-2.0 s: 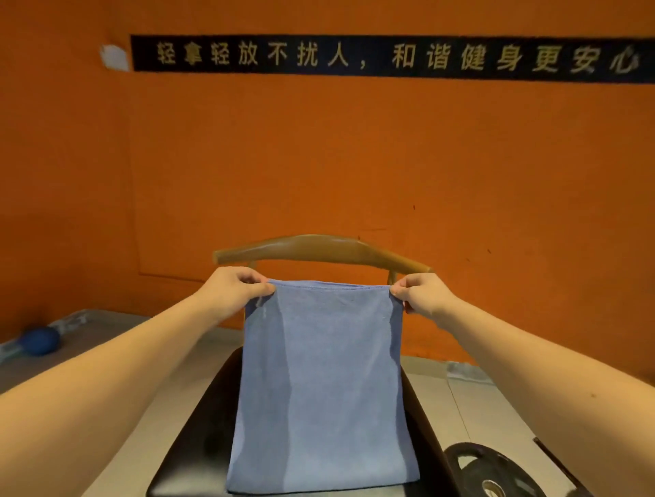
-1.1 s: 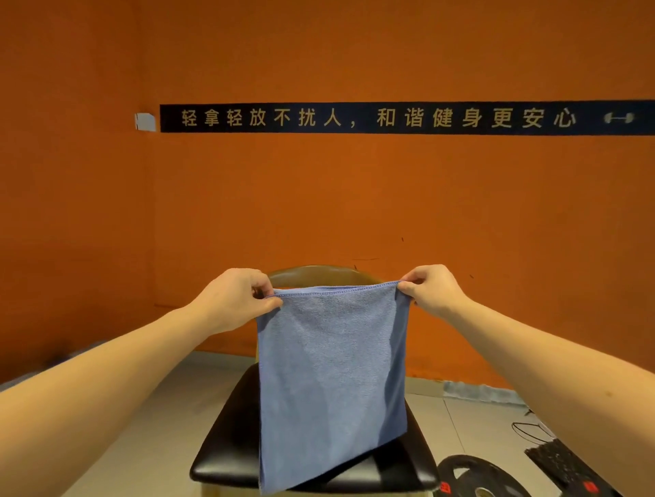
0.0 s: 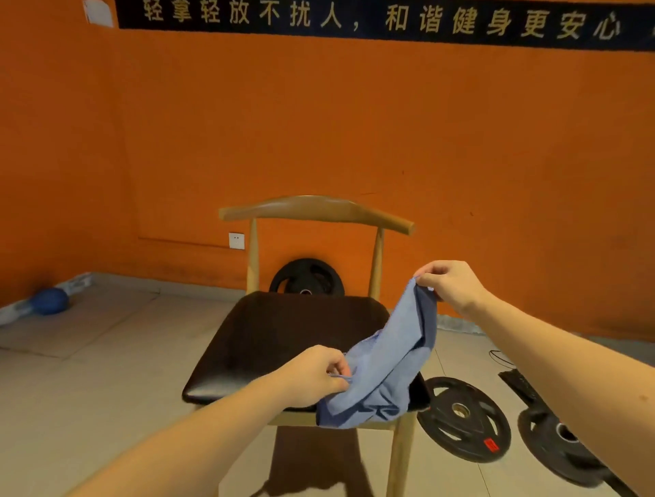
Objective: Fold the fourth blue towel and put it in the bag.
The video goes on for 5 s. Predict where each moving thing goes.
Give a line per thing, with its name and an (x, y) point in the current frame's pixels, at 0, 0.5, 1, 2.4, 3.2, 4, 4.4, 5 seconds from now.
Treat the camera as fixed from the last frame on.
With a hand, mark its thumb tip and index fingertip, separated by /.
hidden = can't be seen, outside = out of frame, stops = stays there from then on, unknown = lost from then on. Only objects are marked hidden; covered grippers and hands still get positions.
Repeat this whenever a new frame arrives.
blue towel with Yoga Fitness logo: (384, 369) (382, 384) (381, 381) (316, 293) (322, 239) (321, 343) stops
left hand: (348, 381)/(347, 379) (364, 367)/(360, 372) (370, 356)/(365, 356) (266, 212)/(263, 201) (266, 184)/(268, 185) (272, 351)/(264, 361) (302, 305)/(292, 299) (301, 331)/(299, 314)
right hand: (421, 281)/(415, 286) (427, 324)/(423, 330) (438, 312)/(433, 314) (417, 234)/(417, 232) (387, 209)/(387, 207) (380, 352)/(386, 359) (332, 309)/(344, 298) (339, 320)/(350, 303)

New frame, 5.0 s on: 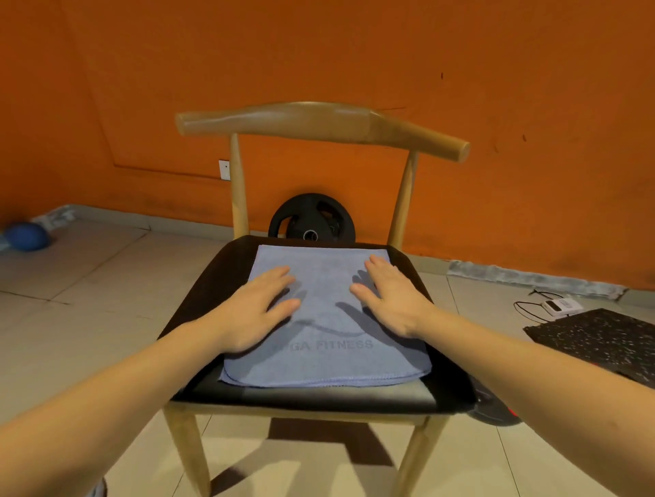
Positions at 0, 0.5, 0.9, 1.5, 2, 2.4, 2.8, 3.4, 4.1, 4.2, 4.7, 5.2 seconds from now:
blue towel with Yoga Fitness logo: (323, 313) (323, 313) (322, 317) (324, 335) (323, 300) (323, 301) (315, 300) (326, 301) (334, 336) (336, 347) (345, 359) (330, 323)
left hand: (297, 299)/(297, 272) (250, 406)/(265, 360) (241, 401)/(251, 379) (233, 322)/(232, 346) (258, 258)/(253, 265) (262, 262)/(249, 265) (300, 301)/(285, 287) (326, 310)/(327, 285) (342, 436)/(341, 376) (331, 424)/(337, 380) (345, 407)/(346, 406) (294, 298)/(294, 291)
right hand: (353, 282)/(367, 257) (406, 392)/(400, 347) (429, 389)/(410, 366) (430, 329)/(416, 336) (379, 257)/(382, 264) (374, 265)/(383, 275) (330, 293)/(343, 271) (364, 270)/(365, 255) (401, 337)/(407, 337) (403, 359)/(404, 364) (445, 430)/(412, 370) (367, 283)/(375, 299)

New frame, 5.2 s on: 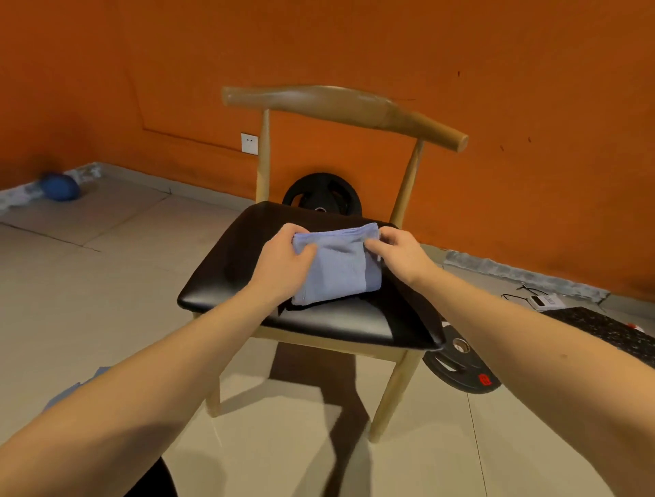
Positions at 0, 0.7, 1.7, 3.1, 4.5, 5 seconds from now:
blue towel with Yoga Fitness logo: (336, 266) (329, 266) (327, 278) outside outside outside
left hand: (310, 244)/(310, 239) (315, 235)/(306, 230) (299, 269)/(285, 262) outside outside outside
right hand: (368, 241)/(373, 254) (343, 245)/(351, 247) (360, 268)/(389, 260) outside outside outside

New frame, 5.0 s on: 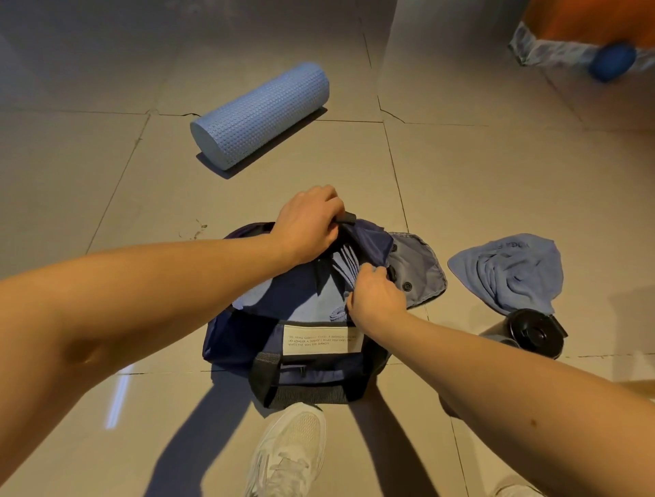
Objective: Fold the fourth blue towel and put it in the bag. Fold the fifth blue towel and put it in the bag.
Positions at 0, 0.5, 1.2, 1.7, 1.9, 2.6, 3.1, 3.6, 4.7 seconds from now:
blue towel with Yoga Fitness logo: (340, 283) (348, 294) (356, 301) (367, 294) hidden hidden hidden hidden hidden
blue towel: (511, 272) (511, 272) (511, 272) (511, 272) (511, 272) (516, 275) outside hidden hidden
left hand: (337, 222)/(339, 213) (342, 324)/(333, 312) (340, 337)/(333, 301) (372, 300)/(345, 299) (408, 267)/(400, 265) (471, 282)/(470, 274) outside unknown
right hand: (350, 293)/(365, 275) (372, 303)/(366, 268) (364, 332)/(364, 319) (380, 307)/(375, 303) (449, 264)/(440, 253) (539, 301)/(539, 303) outside unknown

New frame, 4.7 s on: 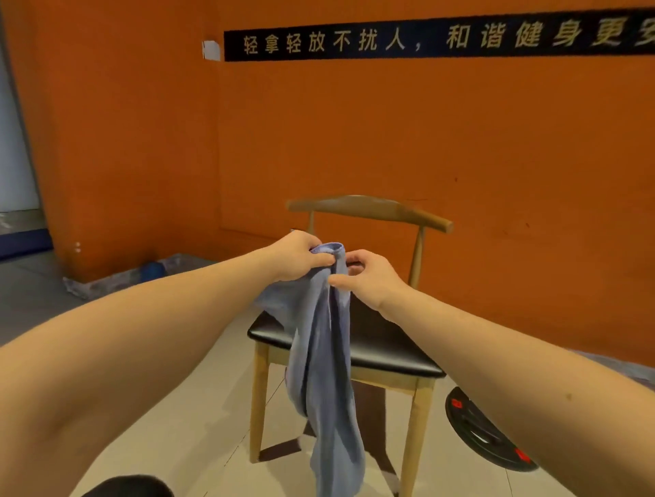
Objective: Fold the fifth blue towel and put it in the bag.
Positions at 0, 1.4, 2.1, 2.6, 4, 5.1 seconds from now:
blue towel: (322, 354) (349, 318) (354, 329) (353, 341) (343, 359) (342, 369)
left hand: (335, 256)/(320, 268) (299, 197)/(295, 205) (318, 248)/(318, 250) (329, 269)/(325, 264) (299, 372)/(295, 378) (281, 426)/(283, 425)
right hand: (331, 276)/(337, 261) (429, 226)/(429, 236) (401, 254)/(401, 257) (392, 280)/(400, 271) (399, 398)/(396, 399) (395, 446)/(394, 458)

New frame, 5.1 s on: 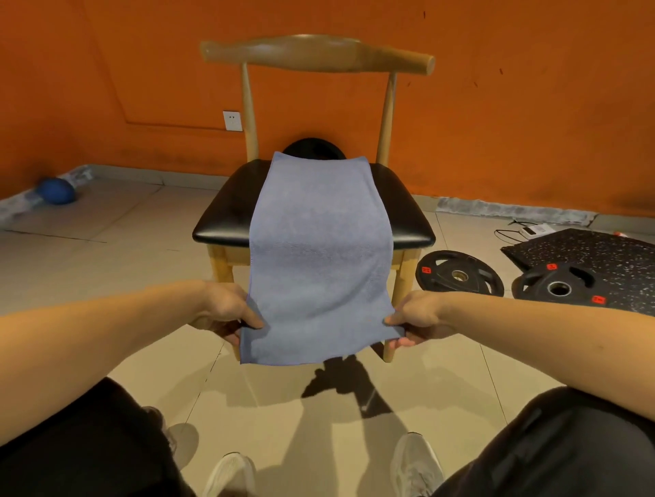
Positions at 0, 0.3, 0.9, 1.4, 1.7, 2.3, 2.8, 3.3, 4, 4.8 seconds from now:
blue towel: (320, 256) (318, 229) (320, 190) (330, 187) (330, 199) (333, 211) (331, 225) (329, 175) (316, 63) (319, 89)
left hand: (260, 329)/(262, 327) (253, 264)/(248, 248) (227, 213)/(235, 178) (211, 143)/(210, 149) (237, 127)/(235, 144) (283, 127)/(279, 136) (291, 165)/(287, 169) (272, 81)/(269, 90) outside outside/(242, 2)
right hand: (387, 321)/(387, 331) (387, 248)/(380, 256) (421, 160)/(413, 172) (454, 138)/(446, 164) (420, 147)/(415, 162) (374, 138)/(382, 144) (364, 163)/(366, 165) (397, 96)/(395, 104) outside (401, 9)/(400, 11)

